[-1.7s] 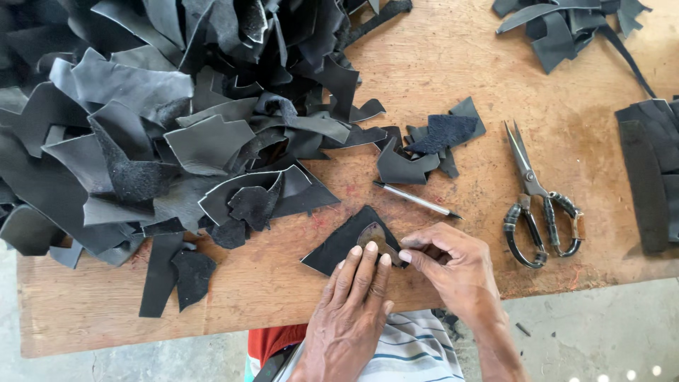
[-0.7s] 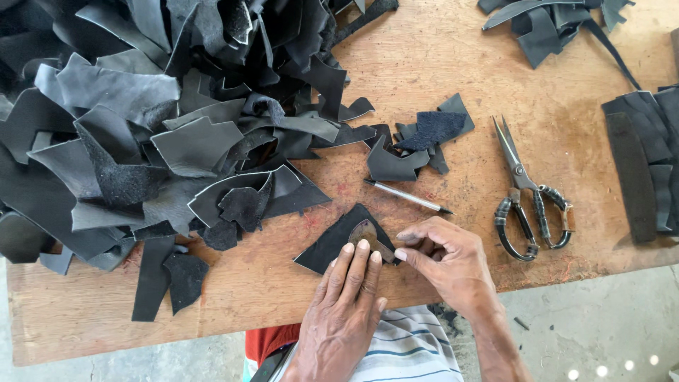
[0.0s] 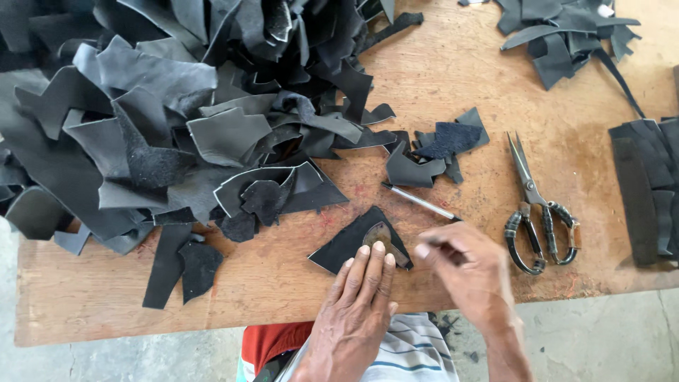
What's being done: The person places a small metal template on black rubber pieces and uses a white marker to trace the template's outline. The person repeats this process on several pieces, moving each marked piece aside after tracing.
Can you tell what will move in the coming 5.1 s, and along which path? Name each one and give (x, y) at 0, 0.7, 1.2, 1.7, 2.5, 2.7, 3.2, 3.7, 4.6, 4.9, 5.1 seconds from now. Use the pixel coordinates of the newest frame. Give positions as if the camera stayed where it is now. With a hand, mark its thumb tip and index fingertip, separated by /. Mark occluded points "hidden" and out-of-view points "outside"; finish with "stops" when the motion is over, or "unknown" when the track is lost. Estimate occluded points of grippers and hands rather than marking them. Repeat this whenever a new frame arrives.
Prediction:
small metal template: (383, 239) (382, 237) (378, 240) (382, 234) (393, 227) (394, 227) (392, 230) stops
white marker pen: (422, 203) (433, 204) (462, 214) (482, 248) (457, 237) (455, 239) (444, 236) (432, 232) (402, 246) (403, 242) (404, 240)
notched angular black rubber piece: (351, 241) (350, 237) (345, 240) (348, 242) (364, 242) (363, 242) (363, 246) stops
left hand: (393, 305)/(387, 256) (369, 300)/(387, 255) (361, 304)/(383, 259) (387, 302)/(391, 256) (420, 296)/(407, 250) (419, 299)/(407, 254) (420, 292)/(409, 257) (425, 294)/(410, 260) (430, 304)/(418, 260) stops
right hand: (421, 251)/(423, 240) (456, 229)/(451, 212) (454, 253)/(455, 244) (441, 248)/(437, 239) (430, 232)/(428, 222) (428, 233)/(426, 223) (418, 231)/(417, 220) (415, 233)/(411, 224) (393, 254)/(392, 239) (392, 249)/(391, 239) (391, 248)/(392, 237)

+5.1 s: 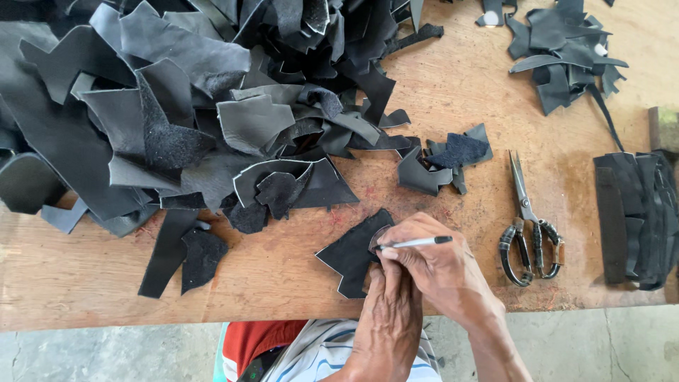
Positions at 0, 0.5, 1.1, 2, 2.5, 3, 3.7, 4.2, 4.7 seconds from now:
white marker pen: (414, 243) (414, 242) (413, 240) (429, 226) (426, 232) (423, 233) (424, 242) (421, 241) (422, 248)
notched angular black rubber piece: (352, 251) (353, 252) (355, 252) (351, 253) (349, 254) (343, 255) (337, 246) stops
left hand: (411, 312)/(405, 264) (410, 313)/(402, 270) (413, 312)/(407, 270) (407, 301)/(398, 256) (408, 301)/(402, 255) (402, 302)/(395, 256) (366, 310)/(379, 265) (363, 304)/(379, 263) (353, 306)/(377, 264)
right hand: (385, 252)/(386, 241) (384, 251)/(382, 239) (387, 249)/(388, 239) (397, 233)/(396, 226) (392, 236)/(390, 231) (394, 234)/(396, 224) (397, 243)/(395, 232) (396, 241)/(394, 232) (395, 251)/(397, 240)

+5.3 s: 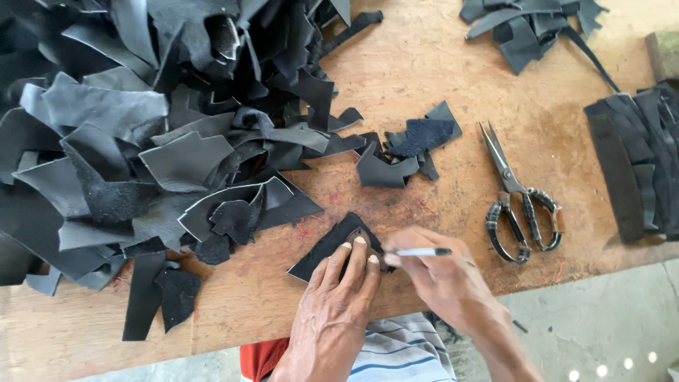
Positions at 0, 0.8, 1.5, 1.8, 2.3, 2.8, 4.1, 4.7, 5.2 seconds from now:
small metal template: (362, 237) (379, 258) (379, 253) (380, 255) hidden hidden hidden hidden hidden
white marker pen: (417, 251) (441, 269) (442, 271) (439, 275) (435, 274) (424, 270) (416, 271) (404, 269) (420, 268)
notched angular black rubber piece: (329, 243) (365, 233) (378, 243) (337, 286) (343, 284) (341, 282) stops
left hand: (354, 301)/(372, 255) (350, 268)/(376, 258) (354, 260)/(384, 260) (350, 242)/(375, 248) (366, 238)/(381, 245) (366, 238)/(384, 243) (366, 241)/(380, 245) (366, 243)/(374, 242) (363, 236)/(383, 241)
right hand: (398, 256)/(390, 247) (405, 271)/(408, 257) (406, 274)/(407, 258) (406, 274)/(404, 259) (415, 268)/(402, 255) (409, 263)/(395, 250) (389, 264)/(381, 252) (367, 265)/(368, 250) (390, 258)/(383, 246)

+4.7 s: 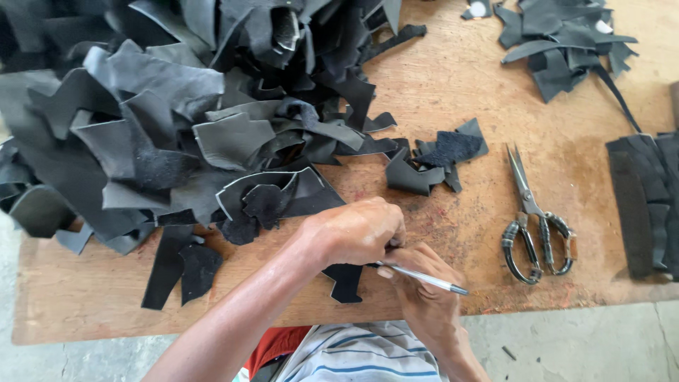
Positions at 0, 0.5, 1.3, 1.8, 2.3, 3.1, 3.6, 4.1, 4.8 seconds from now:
white marker pen: (423, 277) (439, 278) (443, 225) (455, 226) stops
notched angular black rubber piece: (346, 280) (348, 280) (364, 247) (369, 248) (402, 240) (414, 240) (554, 17) stops
bunch of black and navy rubber scraps: (431, 161) (431, 161) (431, 161) (431, 161) (431, 161) (431, 161) (431, 161) (436, 178) (438, 194)
left hand: (380, 249)/(387, 249) (378, 242)/(396, 249) (360, 302)/(329, 231) (360, 288)/(345, 225) (390, 259)/(368, 190) (362, 257)/(350, 212) (364, 254)/(364, 222) (369, 248)/(374, 223) (398, 238)/(393, 207)
right hand: (378, 271)/(382, 256) (402, 267)/(397, 254) (427, 247)/(448, 237) (397, 250)/(392, 225) (449, 244)/(434, 224) (451, 238)/(436, 225) (443, 196)/(442, 160) (456, 186)/(451, 162) (451, 214)/(463, 197)

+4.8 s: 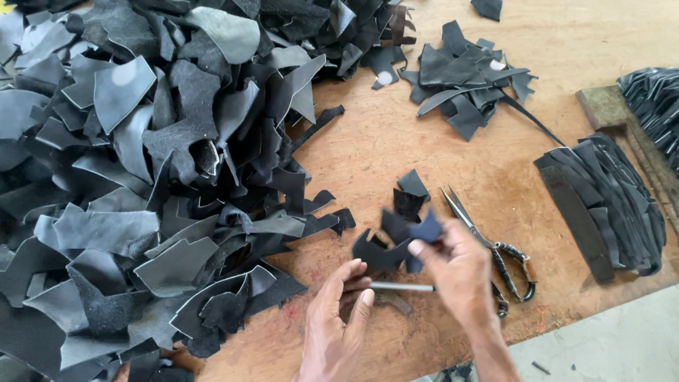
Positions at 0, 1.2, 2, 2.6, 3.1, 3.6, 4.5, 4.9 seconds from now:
small metal template: (392, 300) (392, 300) (392, 300) (392, 300) (392, 300) (392, 300) (382, 291) (398, 284)
white marker pen: (401, 286) (401, 286) (401, 286) (401, 286) (401, 286) (386, 283) (403, 264) (403, 264)
black rubber piece with a narrow tail: (411, 195) (410, 201) (392, 252) (377, 263) (345, 302) (310, 297) (336, 304) (329, 300)
bunch of black and navy rubber scraps: (396, 240) (361, 252) (250, 249) (137, 247) stops
left hand: (369, 291)/(358, 261) (334, 248)/(313, 213) (235, 281)/(188, 250) (251, 283)/(230, 256) (349, 311)/(339, 294) (321, 312)/(325, 288) (333, 306)/(332, 277) (316, 296)/(303, 275)
right hand: (419, 251)/(426, 231) (400, 212)/(413, 171) (385, 269)/(398, 219) (381, 291)/(382, 220) (357, 293)/(356, 274) (404, 276)/(398, 252) (398, 295)/(407, 283) (412, 294)/(418, 285)

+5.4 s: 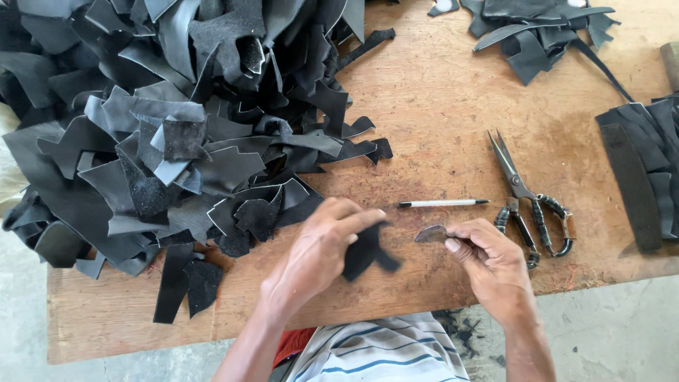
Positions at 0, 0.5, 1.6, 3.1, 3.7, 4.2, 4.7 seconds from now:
small metal template: (434, 235) (395, 227) (354, 243) (360, 255) (353, 254) (356, 252) (358, 247)
black rubber piece with a narrow tail: (366, 250) (374, 260) (369, 261) (365, 275) stops
left hand: (357, 241)/(383, 217) (349, 270)/(362, 237) (341, 306)/(339, 283) (338, 279)/(326, 234) (342, 272)/(337, 240) (339, 266)/(342, 240) (338, 265)/(341, 245)
right hand: (449, 248)/(445, 233) (416, 246)/(411, 229) (371, 242)/(384, 235) (374, 259)/(390, 248) (372, 257)/(389, 247) (391, 253)/(390, 241) (389, 253)/(387, 240)

